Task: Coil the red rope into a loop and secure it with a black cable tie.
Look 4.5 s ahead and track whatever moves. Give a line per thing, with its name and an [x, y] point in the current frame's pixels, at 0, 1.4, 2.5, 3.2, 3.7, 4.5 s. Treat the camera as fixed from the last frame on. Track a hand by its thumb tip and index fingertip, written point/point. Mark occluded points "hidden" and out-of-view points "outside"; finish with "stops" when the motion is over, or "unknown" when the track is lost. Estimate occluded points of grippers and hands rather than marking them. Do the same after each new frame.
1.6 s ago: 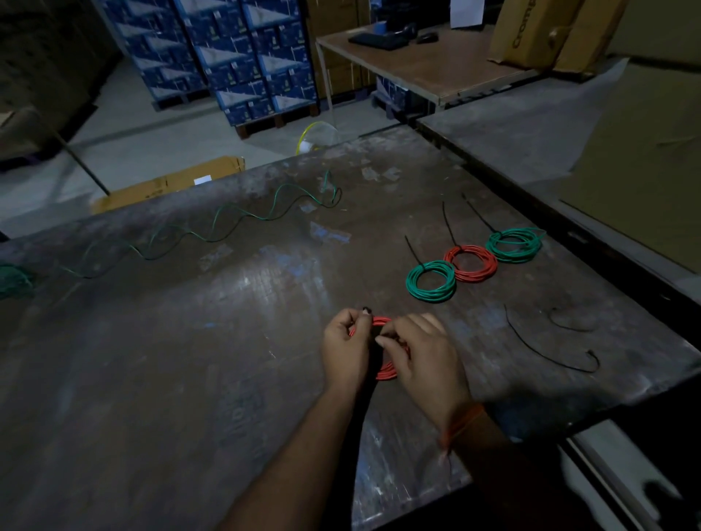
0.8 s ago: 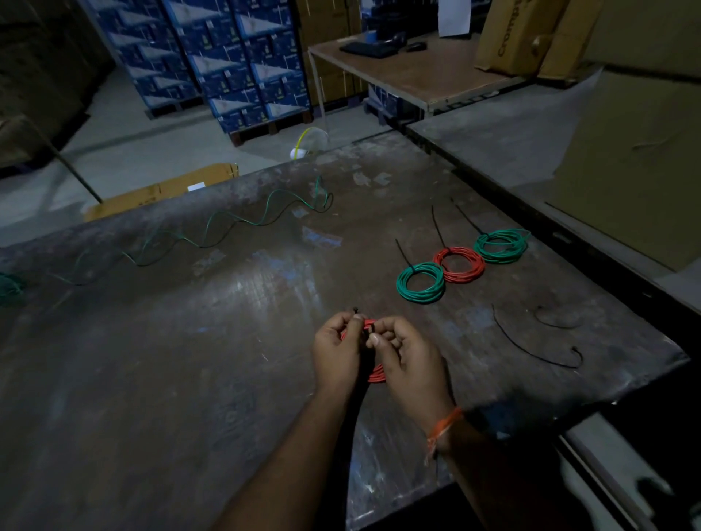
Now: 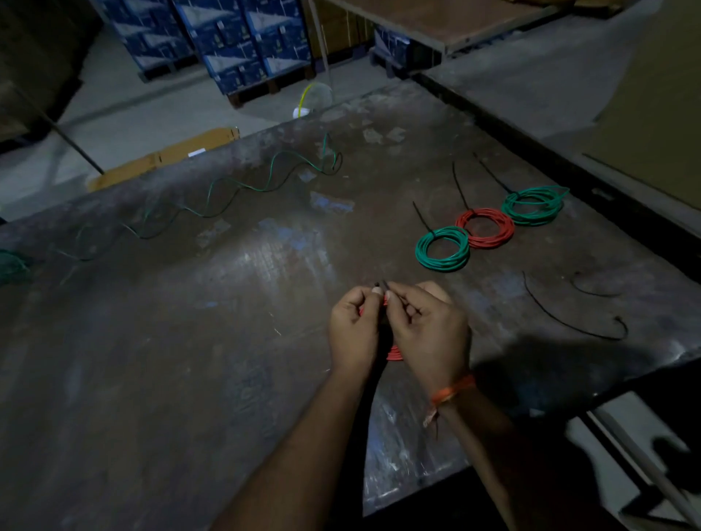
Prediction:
red rope coil: [388, 334] [392, 333] [398, 338] [408, 333] [409, 331] [389, 297]
black cable tie: [382, 287] [377, 286] [384, 289] [391, 293] [384, 277] [357, 251]
left hand: [379, 292]/[389, 301] [380, 292]/[390, 300] [384, 293]/[396, 294] [388, 296]/[400, 298] [387, 288]/[395, 310] [368, 265]/[381, 278]
right hand: [393, 290]/[392, 279] [390, 284]/[384, 282] [388, 290]/[388, 285] [382, 274]/[390, 286] [381, 256]/[381, 260] [397, 261]/[394, 247]

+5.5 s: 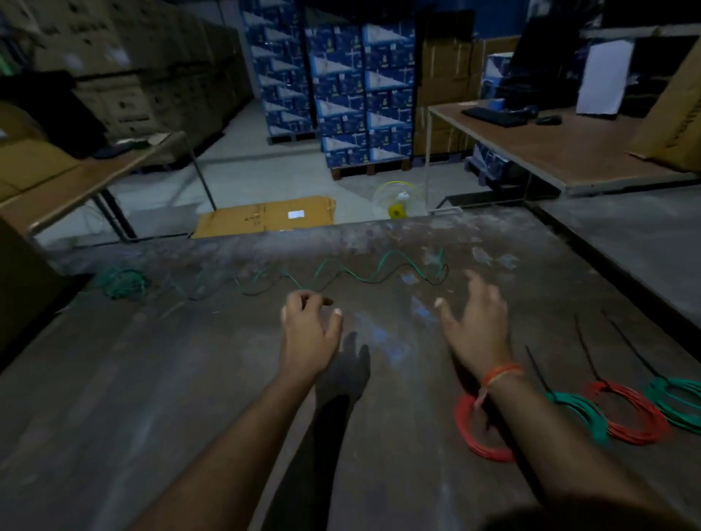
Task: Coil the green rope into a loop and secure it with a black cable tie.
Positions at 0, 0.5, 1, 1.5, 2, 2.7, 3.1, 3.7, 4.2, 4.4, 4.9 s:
long green rope: [296, 276] [296, 276] [257, 296] [232, 338] [207, 369] [200, 433] [184, 493] outside outside outside outside
left hand: [335, 310]/[328, 308] [242, 274]/[212, 261] [256, 295]/[253, 285] [238, 354]/[254, 323] [152, 367]/[144, 352] [145, 351]/[142, 329] [99, 443]/[90, 439] outside outside outside outside
right hand: [439, 307]/[464, 279] [396, 234]/[440, 233] [334, 293]/[323, 281] [323, 351]/[311, 341] [319, 372]/[308, 350] [276, 372]/[256, 361] [259, 438]/[245, 431] outside outside outside outside

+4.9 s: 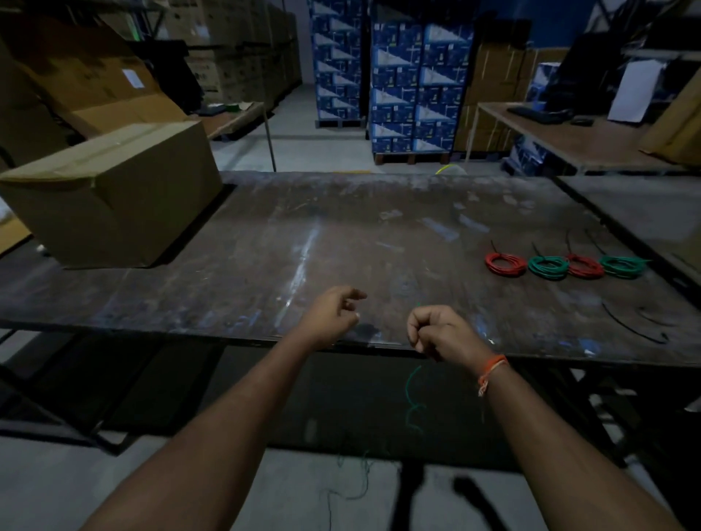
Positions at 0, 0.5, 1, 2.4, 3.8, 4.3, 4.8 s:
long green rope: [411, 389] [390, 277] [330, 242] [345, 308] [444, 273] [412, 266] [377, 260]
left hand: [355, 314]/[362, 295] [364, 276]/[364, 289] [304, 230]/[322, 226] [328, 279]/[338, 292] [428, 256]/[431, 260] [384, 250]/[394, 258] [353, 244]/[358, 247]
right hand: [426, 344]/[413, 341] [415, 298]/[409, 277] [390, 334]/[391, 343] [358, 282]/[359, 283] [512, 302]/[511, 304] [490, 304]/[484, 310] [464, 317]/[461, 324]

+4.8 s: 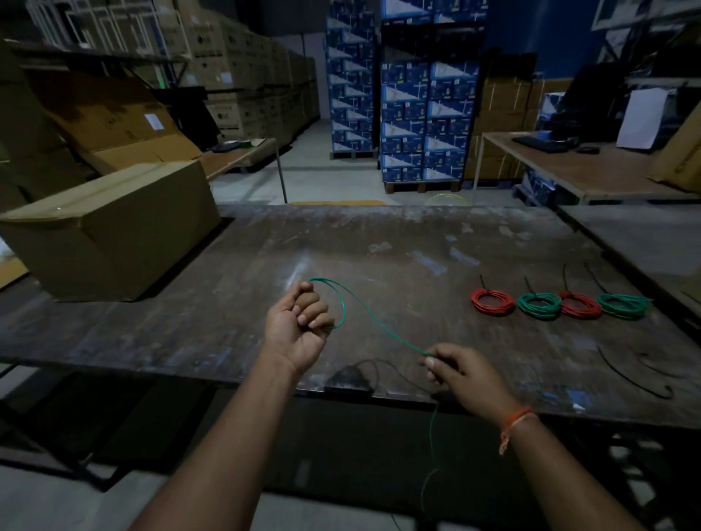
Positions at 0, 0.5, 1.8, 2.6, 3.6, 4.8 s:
long green rope: [332, 302] [327, 308] [360, 333] [335, 303] [313, 307] [344, 338]
left hand: [306, 285]/[306, 290] [315, 284]/[323, 290] [344, 312]/[363, 321] [310, 287]/[306, 290] [297, 289]/[300, 292] [328, 308]/[326, 325]
right hand: [428, 364]/[423, 371] [365, 331]/[370, 336] [372, 301]/[370, 322] [371, 369]/[368, 368] [369, 367]/[381, 384] [356, 316]/[351, 332]

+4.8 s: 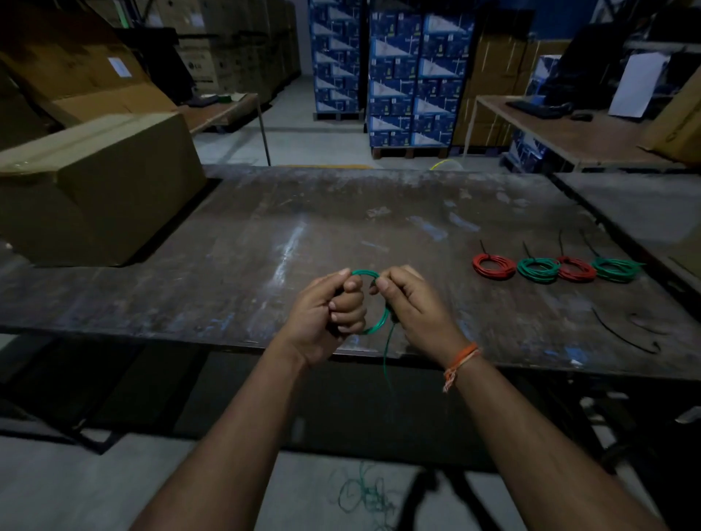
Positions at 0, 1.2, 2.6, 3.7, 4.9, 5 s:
long green rope: [368, 301] [339, 290] [317, 293] [369, 316] [389, 305] [389, 305]
left hand: [351, 270]/[351, 287] [315, 269]/[313, 282] [286, 272]/[291, 279] [360, 290]/[366, 313] [365, 275]/[373, 290] [368, 276]/[374, 290]
right hand: [379, 279]/[373, 295] [354, 388]/[353, 402] [417, 349]/[414, 344] [390, 299]/[387, 295] [407, 277]/[397, 302] [407, 278]/[400, 304]

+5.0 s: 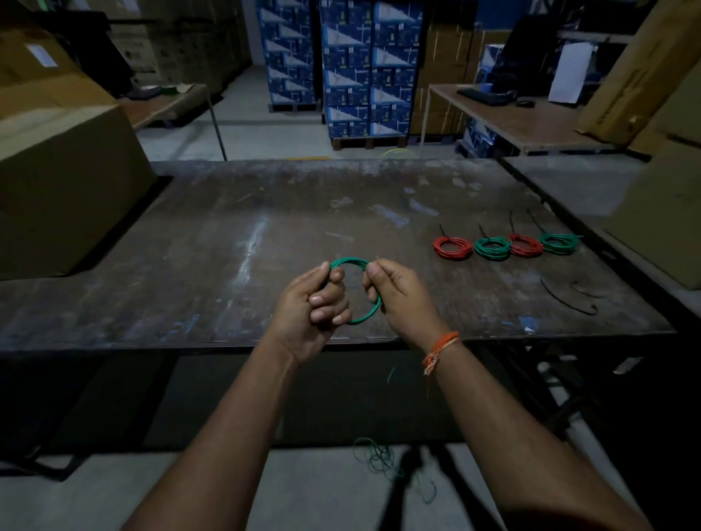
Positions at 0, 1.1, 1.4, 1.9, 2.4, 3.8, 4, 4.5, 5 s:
long green rope: [355, 290] [290, 269] [299, 273] [310, 298] [291, 327] [277, 180] [293, 197] [305, 238] [322, 241]
left hand: [331, 264]/[339, 277] [264, 256]/[259, 261] [278, 255]/[282, 261] [305, 275]/[314, 293] [271, 303]/[268, 323] [242, 157]/[253, 171] [262, 169]/[274, 191] [278, 221]/[285, 217] [314, 214]/[313, 231]
right hand: [370, 263]/[365, 289] [400, 323]/[400, 319] [377, 314]/[374, 312] [324, 291]/[318, 285] [321, 326]/[318, 332] [344, 85]/[336, 101] [347, 167]/[342, 173] [374, 224]/[384, 212] [322, 264]/[317, 258]

